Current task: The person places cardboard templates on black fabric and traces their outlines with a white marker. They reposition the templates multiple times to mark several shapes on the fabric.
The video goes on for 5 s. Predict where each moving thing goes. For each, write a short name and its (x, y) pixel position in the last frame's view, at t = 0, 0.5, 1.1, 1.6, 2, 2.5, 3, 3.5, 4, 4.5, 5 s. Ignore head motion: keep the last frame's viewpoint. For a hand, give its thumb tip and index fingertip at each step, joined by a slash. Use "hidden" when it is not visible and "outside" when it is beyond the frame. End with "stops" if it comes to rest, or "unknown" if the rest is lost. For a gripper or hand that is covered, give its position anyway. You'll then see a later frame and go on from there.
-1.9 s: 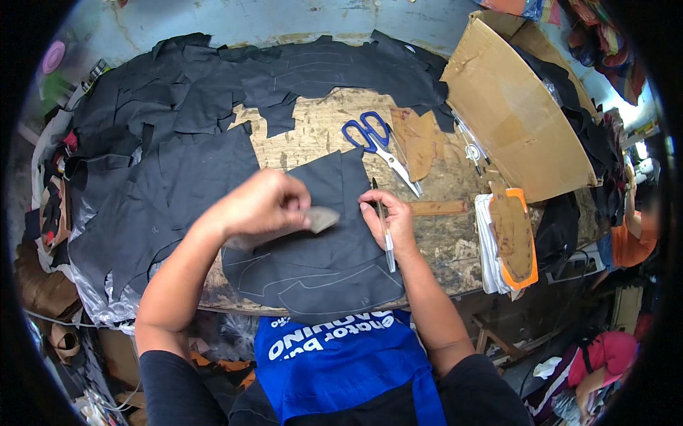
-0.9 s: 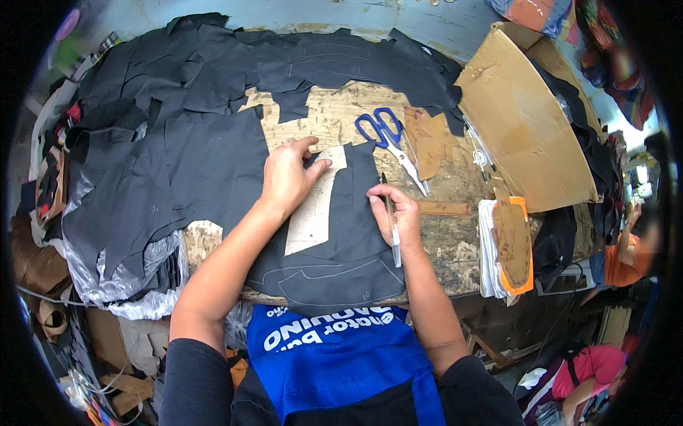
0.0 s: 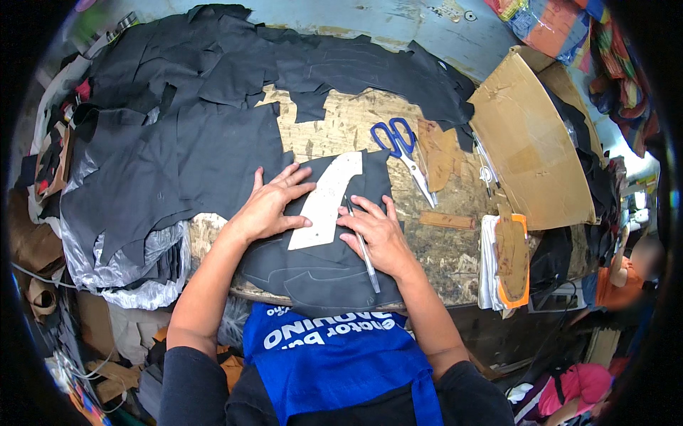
white marker pen with clear barrel: (363, 246) (377, 248) (326, 200) (393, 128) (400, 140) (403, 135) (391, 153) (364, 242) (398, 221) (411, 185) (420, 168)
curved cream cardboard template: (324, 202) (325, 201) (330, 189) (333, 191) (335, 194) (335, 194) (335, 194) (332, 200) (335, 198) (281, 164) (326, 213)
left hand: (307, 227)/(312, 185) (360, 279)/(337, 232) (360, 278)/(336, 240) (324, 228)/(331, 193) (327, 224)/(336, 186) (328, 223)/(338, 184) (326, 224)/(337, 183) (322, 225)/(337, 183) (331, 226)/(334, 183) (275, 172)/(275, 163) (317, 222)/(322, 175)
right hand: (343, 237)/(341, 223) (356, 221)/(348, 211) (295, 232)/(303, 228) (362, 139)/(365, 143) (374, 141)/(373, 146) (375, 138)/(374, 145) (366, 162)/(369, 167) (329, 247)/(334, 247) (360, 215)/(362, 216) (375, 180)/(373, 187) (395, 148)/(388, 148)

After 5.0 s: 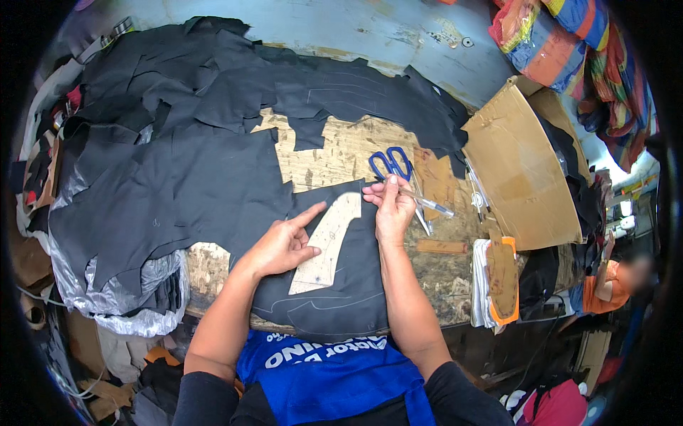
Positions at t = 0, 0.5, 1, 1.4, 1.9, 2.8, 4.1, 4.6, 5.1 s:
white marker pen with clear barrel: (416, 197) (391, 191) (376, 174) (374, 209) (371, 203) (365, 211) (494, 277) (492, 287) (397, 271)
curved cream cardboard template: (326, 243) (327, 232) (325, 234) (296, 215) (294, 210) (285, 203) (456, 254) (511, 272) (504, 272)
left hand: (316, 252)/(321, 204) (319, 234)/(326, 212) (321, 236)/(328, 212) (287, 219)/(289, 187) (284, 213)/(278, 171) (277, 207)/(274, 187) (311, 268)/(304, 237) (221, 227)/(196, 209) (242, 233)/(225, 199)
right hand: (392, 177)/(385, 177) (358, 184)/(355, 185) (346, 179)/(346, 184) (341, 204)/(341, 212) (334, 204)/(331, 211) (325, 212)/(328, 217) (450, 256)/(466, 238) (481, 255)/(487, 251) (389, 256)/(399, 250)

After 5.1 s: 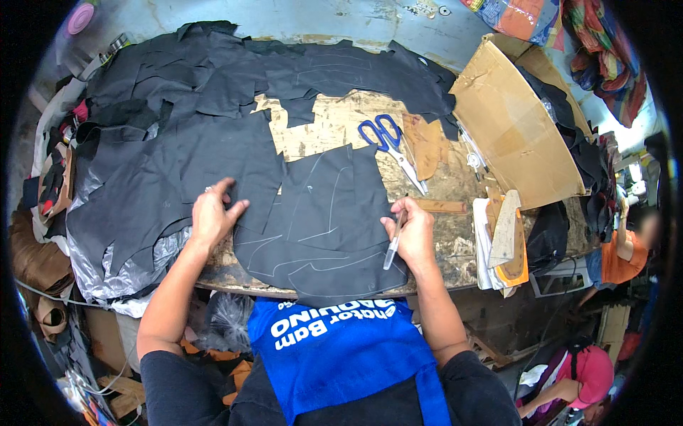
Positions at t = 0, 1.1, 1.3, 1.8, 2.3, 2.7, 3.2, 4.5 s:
white marker pen with clear barrel: (396, 234) (475, 239) (450, 217) (462, 179) (387, 225) (387, 225) (422, 205) (464, 166)
brown butterfly-shaped cardboard template: (426, 146) (426, 146) (426, 146) (426, 146) (426, 146) (426, 146) (426, 146) (458, 161)
left hand: (245, 209)/(229, 180) (239, 233)/(232, 211) (248, 249)/(242, 232) (235, 245)/(232, 227) (217, 239)/(227, 225) (212, 227)/(237, 213) (232, 212)/(246, 199) (280, 228)/(263, 203)
right hand: (387, 220)/(396, 212) (458, 220)/(468, 210) (435, 196)/(447, 194) (457, 161)/(461, 159) (369, 211)/(383, 195) (362, 206)/(369, 202) (400, 195)/(412, 176) (456, 169)/(472, 157)

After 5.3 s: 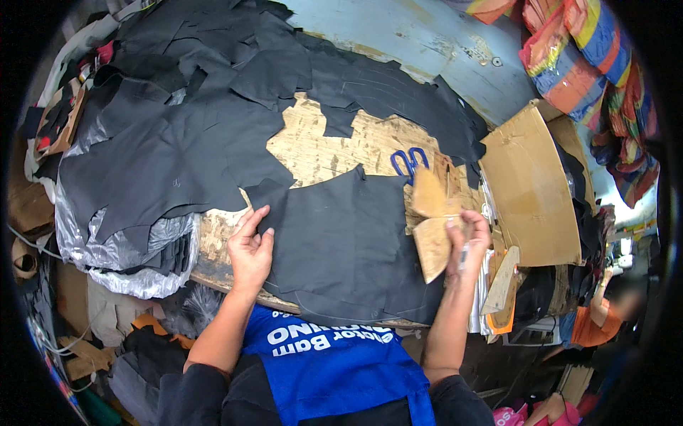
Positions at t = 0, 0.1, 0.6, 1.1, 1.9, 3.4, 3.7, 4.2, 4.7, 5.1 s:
white marker pen with clear barrel: (465, 248) (438, 258) (376, 265) (467, 260) (362, 294) (337, 298) (337, 297) (342, 297) (359, 306) (364, 267)
brown butterfly-shaped cardboard template: (433, 220) (410, 231) (371, 241) (373, 242) (340, 247) (303, 233) (303, 233) (299, 234) (295, 230) (298, 240)
left hand: (269, 232)/(265, 206) (270, 233)/(265, 207) (352, 273)/(350, 229) (349, 271)/(340, 223) (317, 271)/(309, 248) (272, 225)/(257, 192) (268, 230)/(249, 187) (274, 236)/(251, 185) (255, 249)/(246, 242) (267, 250)/(259, 243)
right hand: (444, 225)/(464, 213) (418, 235)/(437, 221) (371, 247)/(380, 233) (445, 241)/(443, 237) (342, 294)/(349, 270) (318, 295)/(328, 274) (320, 296)/(327, 276) (325, 297)/(332, 276) (334, 288)/(349, 278) (331, 266)/(339, 242)

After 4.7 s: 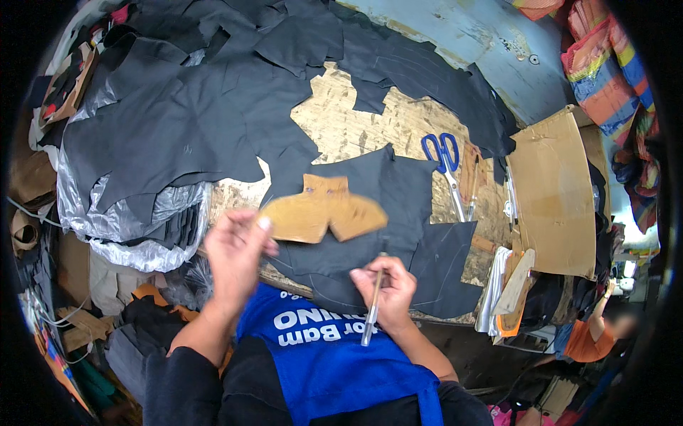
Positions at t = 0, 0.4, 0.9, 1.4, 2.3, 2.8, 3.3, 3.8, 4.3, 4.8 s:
white marker pen with clear barrel: (376, 295) (385, 254) (373, 283) (427, 267) (342, 232) (320, 192) (324, 148) (356, 153) (373, 213) (390, 224)
brown butterfly-shaped cardboard template: (324, 211) (331, 217) (318, 220) (314, 221) (317, 211) (313, 218) (320, 220) stops
left hand: (271, 226)/(260, 217) (283, 227)/(274, 219) (302, 221)/(295, 187) (350, 289)/(348, 247) (363, 309)/(353, 262) (351, 276)/(349, 252) (338, 248)/(331, 217) (338, 250)/(328, 218) (333, 251)/(324, 218) (332, 248)/(319, 216)
right hand: (350, 274)/(368, 264) (350, 250)/(362, 225) (356, 272)/(368, 261) (391, 245)/(387, 233) (311, 255)/(317, 249) (288, 212)/(296, 212) (299, 171)/(307, 172) (324, 155)/(326, 158) (343, 205)/(346, 203) (360, 221)/(362, 222)

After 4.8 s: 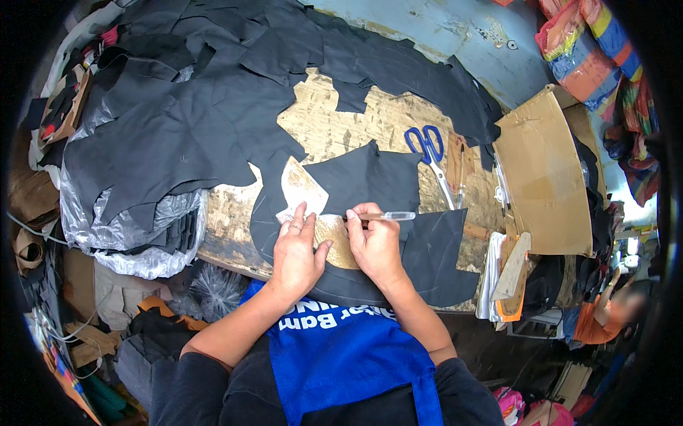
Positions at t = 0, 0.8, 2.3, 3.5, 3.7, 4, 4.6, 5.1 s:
white marker pen with clear barrel: (379, 216) (340, 258) (380, 256) (407, 281) (399, 280) (398, 280) (401, 277) (458, 253)
brown butterfly-shaped cardboard template: (314, 214) (315, 214) (271, 232) (368, 215) stops
left hand: (325, 245)/(311, 215) (293, 218)/(303, 199) (257, 236)/(239, 210) (347, 205)/(339, 175) (348, 207)/(340, 176) (350, 205)/(341, 175) (348, 202)/(340, 175) (371, 254)/(376, 228)
right hand: (349, 216)/(352, 217) (304, 257)/(307, 252) (349, 249)/(351, 246) (385, 265)/(403, 252) (386, 266)/(400, 255) (385, 264)/(398, 254) (386, 263)/(402, 252) (436, 237)/(431, 225)

